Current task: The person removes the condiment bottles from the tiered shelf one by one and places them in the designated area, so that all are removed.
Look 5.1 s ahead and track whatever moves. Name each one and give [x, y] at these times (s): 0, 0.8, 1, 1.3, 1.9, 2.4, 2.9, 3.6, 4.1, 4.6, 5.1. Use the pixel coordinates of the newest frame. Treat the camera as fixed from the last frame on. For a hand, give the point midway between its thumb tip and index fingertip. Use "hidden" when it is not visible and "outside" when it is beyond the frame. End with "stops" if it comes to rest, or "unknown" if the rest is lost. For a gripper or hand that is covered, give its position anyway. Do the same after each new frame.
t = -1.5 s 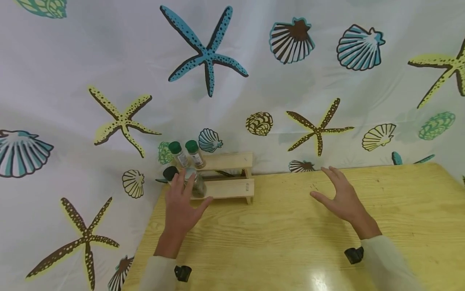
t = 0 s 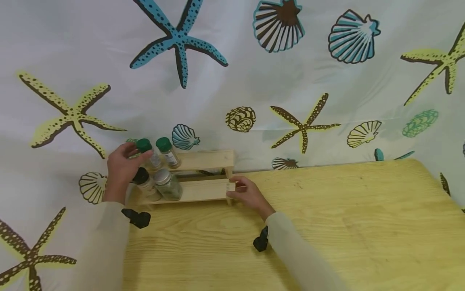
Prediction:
green-capped spice bottle: [149, 154] [148, 153] [146, 150] [140, 145] [153, 152] [187, 196] [209, 227] [214, 235] stops
left hand: [141, 145] [142, 145] [140, 143] [136, 138] [146, 146] [176, 187] [197, 215] [201, 224] [198, 218] [179, 183] [157, 145]

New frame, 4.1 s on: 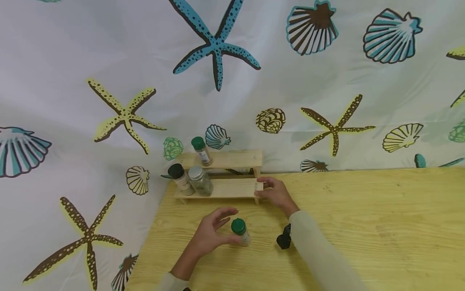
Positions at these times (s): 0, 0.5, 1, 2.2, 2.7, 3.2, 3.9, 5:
green-capped spice bottle: [201, 151] [201, 151] [201, 151] [200, 151] [200, 151] [198, 142] [213, 161] [215, 217]
left hand: [226, 214] [210, 179] [191, 143] [193, 147] [193, 147] [191, 139] [205, 155] [207, 207]

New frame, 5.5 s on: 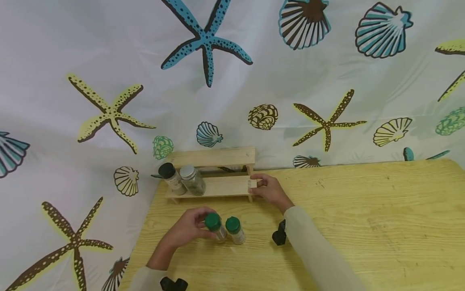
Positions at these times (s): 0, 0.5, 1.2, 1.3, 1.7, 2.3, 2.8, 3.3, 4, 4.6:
black-capped spice bottle: [172, 179] [172, 179] [172, 179] [172, 179] [172, 179] [172, 179] [172, 179] [173, 179] [171, 180] [164, 190]
left hand: [208, 217] [210, 221] [202, 212] [200, 209] [192, 195] [158, 171] [155, 170] [165, 172] [167, 173] [161, 182]

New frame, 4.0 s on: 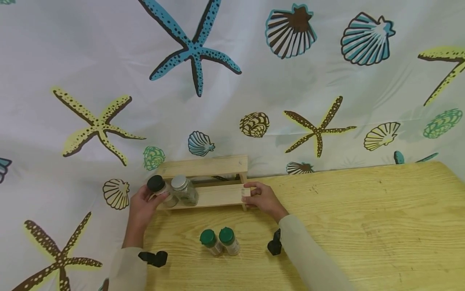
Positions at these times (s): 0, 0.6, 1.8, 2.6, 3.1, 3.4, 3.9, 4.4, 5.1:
black-capped spice bottle: [162, 191] [155, 202] [199, 263] [229, 266] stops
left hand: [159, 183] [153, 193] [191, 247] [218, 250] [218, 248] [216, 247] [211, 244] [192, 222] [167, 182]

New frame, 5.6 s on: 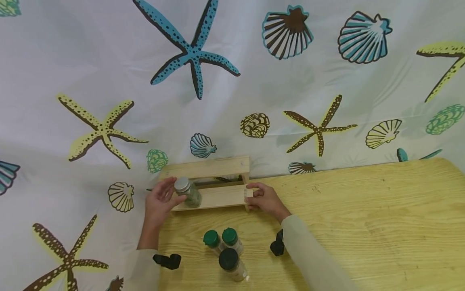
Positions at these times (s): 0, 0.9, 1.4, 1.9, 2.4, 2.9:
silver-lidded glass herb jar: [187, 192] [187, 192] [187, 193] [178, 205] [183, 234] [196, 261]
left hand: [173, 182] [181, 184] [180, 186] [173, 197] [176, 223] [188, 245]

